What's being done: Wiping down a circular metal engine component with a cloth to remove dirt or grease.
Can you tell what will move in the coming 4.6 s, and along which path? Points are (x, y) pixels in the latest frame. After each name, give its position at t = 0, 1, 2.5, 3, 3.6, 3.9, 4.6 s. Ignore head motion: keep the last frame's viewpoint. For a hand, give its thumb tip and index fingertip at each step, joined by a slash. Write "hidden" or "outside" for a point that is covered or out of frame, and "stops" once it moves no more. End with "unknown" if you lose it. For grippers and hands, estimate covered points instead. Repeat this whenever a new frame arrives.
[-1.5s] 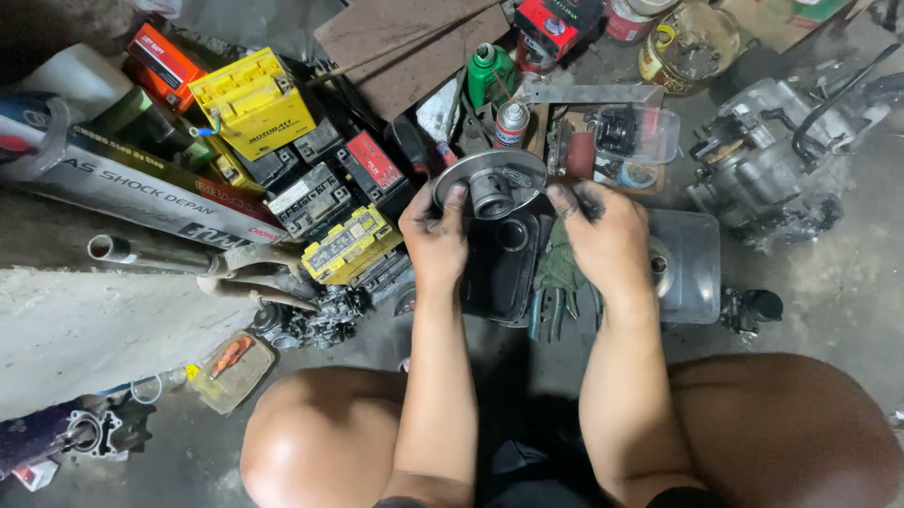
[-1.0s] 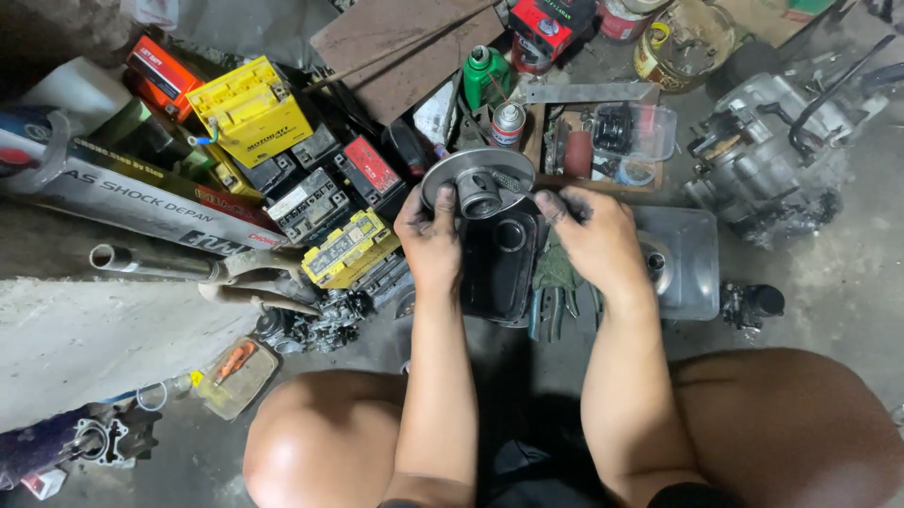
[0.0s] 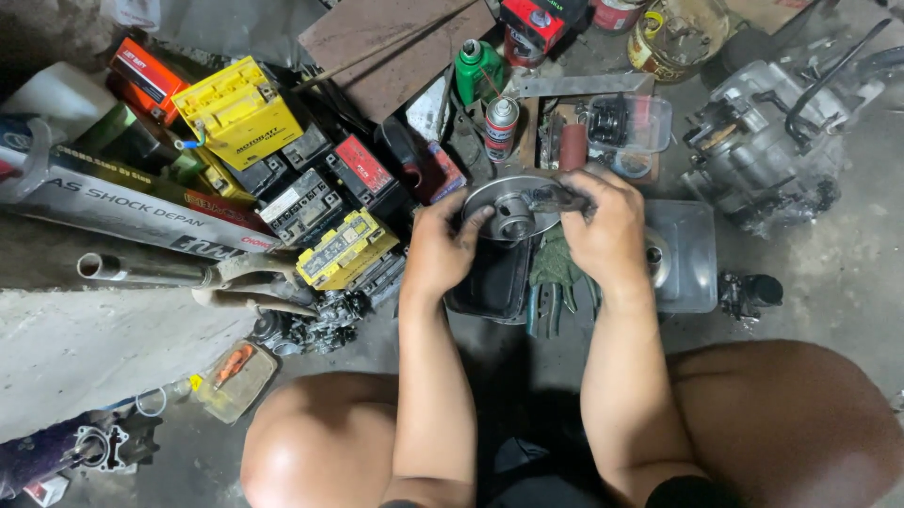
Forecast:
round metal pulley sheave with hub: (511, 209) (490, 196) (475, 186) (489, 182) (505, 203) (482, 191) (492, 195)
small dark cleaning brush: (559, 203) (531, 209) (541, 191) (537, 194) (557, 214) (553, 189) (529, 208)
left hand: (498, 206)/(490, 199) (457, 194)/(464, 194) (449, 191)/(447, 185) (465, 185)/(463, 179) (486, 200)/(481, 197) (451, 193)/(457, 187) (465, 195)/(473, 188)
right hand: (565, 196)/(556, 183) (547, 215)/(550, 203) (547, 195)/(552, 195) (520, 204)/(545, 188) (571, 204)/(557, 186) (559, 214)/(566, 187) (548, 207)/(548, 204)

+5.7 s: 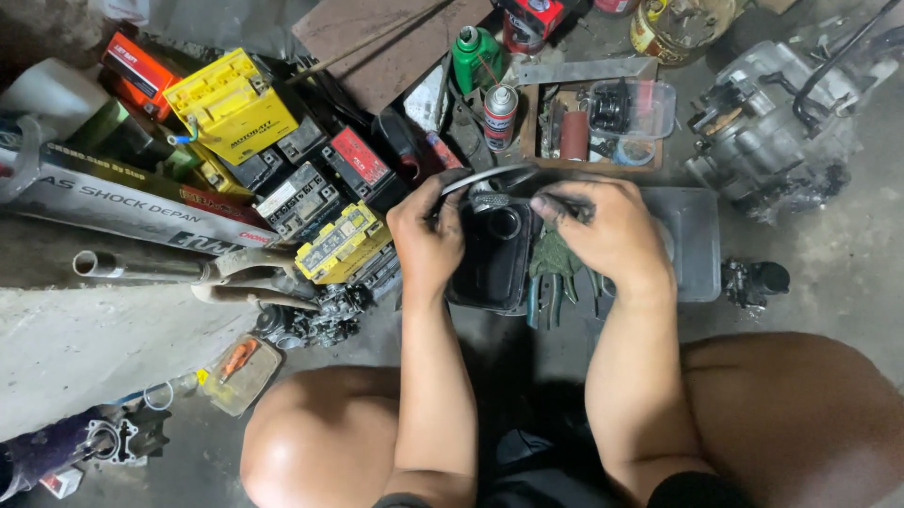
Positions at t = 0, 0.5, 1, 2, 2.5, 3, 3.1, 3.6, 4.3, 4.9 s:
round metal pulley sheave with hub: (489, 185) (492, 187) (490, 187) (474, 178) (476, 178) (463, 164) (469, 164) (491, 196) (452, 168) (474, 174)
small dark cleaning brush: (525, 202) (525, 191) (526, 188) (529, 181) (535, 178) (536, 171) (550, 178) (550, 189) (539, 200) (510, 258)
left hand: (458, 184)/(467, 179) (461, 185)/(467, 179) (461, 183)/(467, 178) (449, 179)/(442, 171) (452, 179)/(446, 171) (433, 167)/(430, 159) (440, 165)/(435, 157) (473, 194)/(470, 185) (427, 180)/(424, 169) (444, 182)/(447, 172)
right hand: (537, 204)/(541, 192) (530, 191)/(535, 183) (535, 187)/(544, 183) (535, 179)/(535, 187) (544, 174)/(545, 186) (542, 184)/(555, 185) (531, 189)/(549, 185) (547, 191)/(549, 184) (559, 199)/(555, 225) (534, 247)/(543, 243)

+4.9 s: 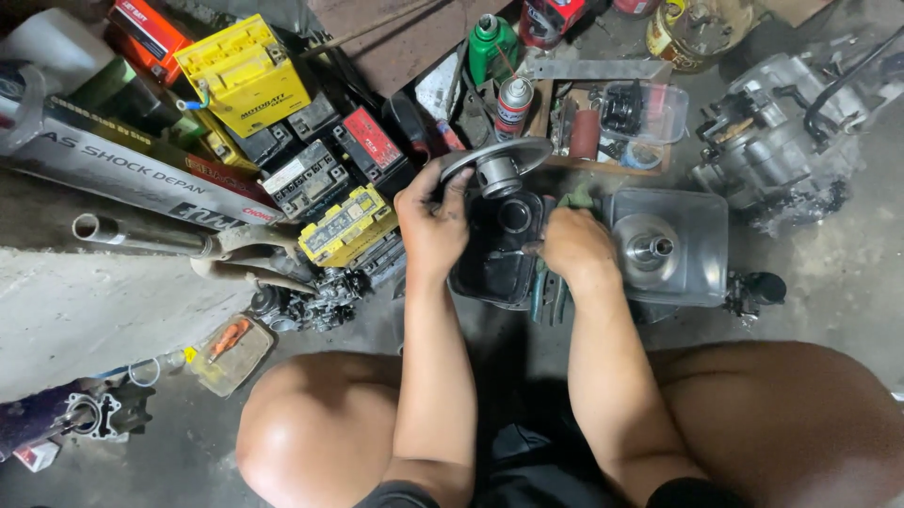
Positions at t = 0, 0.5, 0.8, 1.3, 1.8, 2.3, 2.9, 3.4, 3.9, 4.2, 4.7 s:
round metal pulley sheave with hub: (496, 164) (475, 162) (503, 174) (500, 173) (488, 165) (474, 152) (469, 148) (475, 150) (488, 155) stops
small dark cleaning brush: (518, 253) (554, 211) (545, 192) (552, 180) (551, 174) (539, 175) (509, 192) (520, 189) (540, 177) (518, 189) (517, 187)
left hand: (464, 170)/(468, 159) (447, 166)/(446, 156) (478, 171)/(478, 164) (474, 173)/(476, 166) (464, 167)/(464, 160) (448, 158)/(447, 154) (444, 155)/(443, 154) (448, 156)/(445, 153) (465, 159)/(464, 155) stops
right hand: (544, 244)/(553, 240) (573, 224)/(574, 211) (562, 200)/(571, 190) (571, 186)/(575, 181) (570, 184)/(573, 182) (559, 181)/(562, 178) (528, 196)/(528, 192) (540, 196)/(542, 192) (558, 185)/(557, 182) (540, 191)/(539, 185) (541, 192)/(538, 191)

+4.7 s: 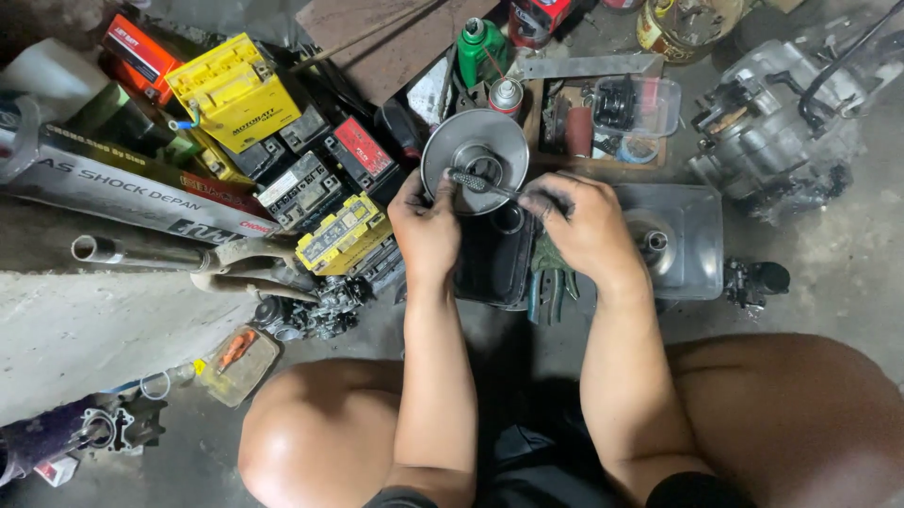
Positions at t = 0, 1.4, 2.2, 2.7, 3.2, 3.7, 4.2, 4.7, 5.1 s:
round metal pulley sheave with hub: (475, 162) (471, 163) (444, 154) (474, 181) (469, 166) (476, 165) (480, 165) (476, 169) (461, 162)
small dark cleaning brush: (501, 190) (523, 184) (528, 215) (509, 252) (507, 249) (514, 216) (515, 214) (514, 203) (543, 195)
left hand: (451, 169)/(453, 165) (449, 169)/(446, 165) (416, 163)/(414, 160) (446, 175)/(447, 169) (441, 172)/(438, 167) (453, 168)/(453, 166) (454, 166)/(458, 166) (451, 169)/(452, 169) (440, 168)/(434, 164)
right hand: (525, 194)/(523, 193) (545, 189)/(545, 184) (553, 222)/(552, 215) (527, 243)/(543, 240) (528, 246)/(537, 240) (531, 223)/(545, 212) (533, 215)/(546, 207) (533, 206)/(552, 198) (563, 205)/(576, 194)

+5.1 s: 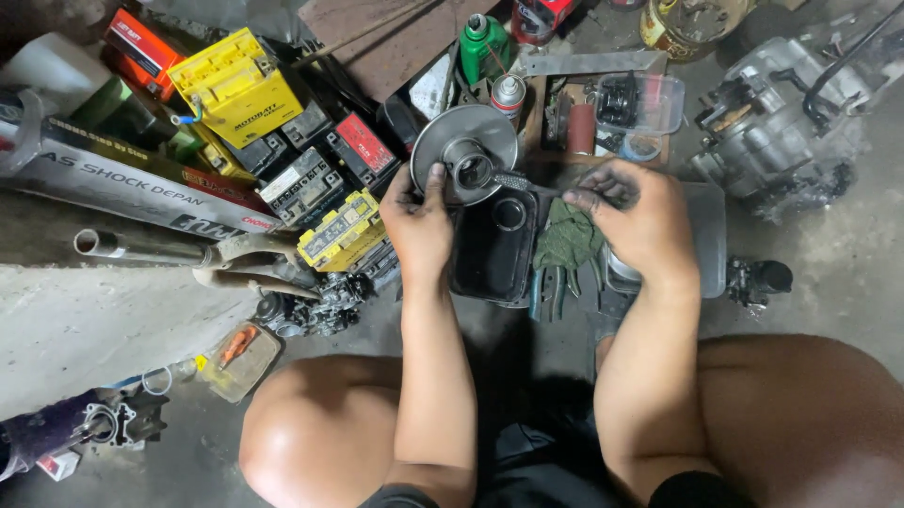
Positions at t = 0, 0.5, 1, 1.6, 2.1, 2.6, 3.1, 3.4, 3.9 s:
round metal pulley sheave with hub: (465, 157) (474, 154) (481, 159) (475, 159) (475, 169) (479, 186) (474, 192) (465, 185) (505, 194)
small dark cleaning brush: (547, 190) (541, 185) (523, 185) (524, 189) (525, 189) (531, 201) (539, 200) (569, 157) (579, 174)
left hand: (443, 163)/(437, 159) (449, 167)/(448, 157) (456, 171)/(460, 161) (451, 169)/(450, 160) (453, 175)/(455, 167) (457, 186)/(455, 180) (454, 189)/(447, 179) (444, 181)/(443, 174) (481, 186)/(482, 178)
right hand: (567, 201)/(580, 190) (561, 191)/(574, 188) (544, 191)/(555, 190) (548, 201)/(565, 200) (544, 200)/(564, 197) (543, 210)/(566, 202) (553, 208)/(576, 198) (589, 179)/(602, 180) (541, 193)/(556, 188)

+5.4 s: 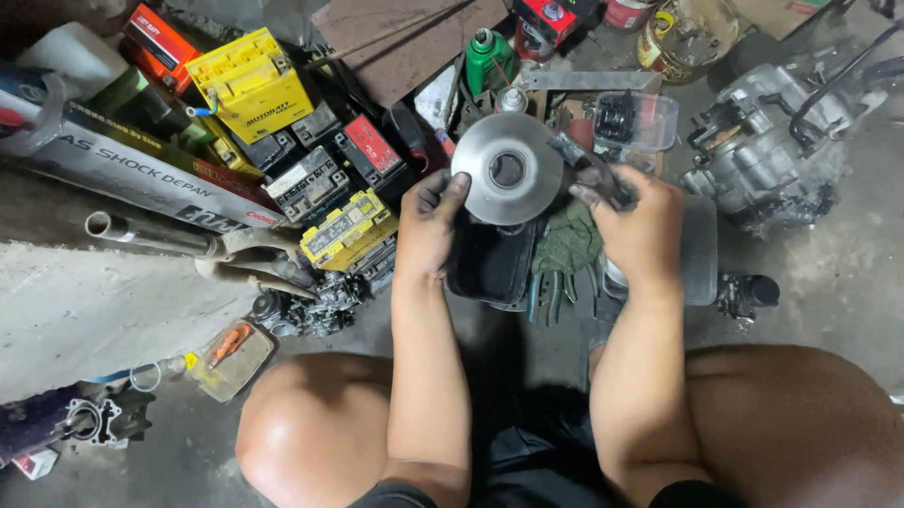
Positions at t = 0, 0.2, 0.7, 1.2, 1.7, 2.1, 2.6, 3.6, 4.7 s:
round metal pulley sheave with hub: (506, 169) (474, 148) (469, 142) (476, 145) (462, 143) (480, 151) (479, 152) (507, 169) (516, 178)
small dark cleaning brush: (583, 168) (573, 165) (512, 248) (507, 265) (543, 218) (527, 203) (531, 215) (518, 195) (545, 167)
left hand: (467, 169)/(474, 175) (438, 164)/(448, 164) (427, 162)/(436, 165) (434, 162)/(446, 165) (419, 161)/(432, 166) (441, 161)/(451, 169) (437, 162)/(449, 169) (469, 170)/(478, 183) (479, 176)/(485, 188)
right hand: (576, 188)/(594, 166) (574, 198)/(583, 182) (536, 247)/(540, 243) (523, 264)/(532, 259) (561, 229)/(567, 218) (544, 220)/(554, 203) (545, 232)/(556, 219) (541, 208)/(544, 200) (558, 187)/(566, 185)

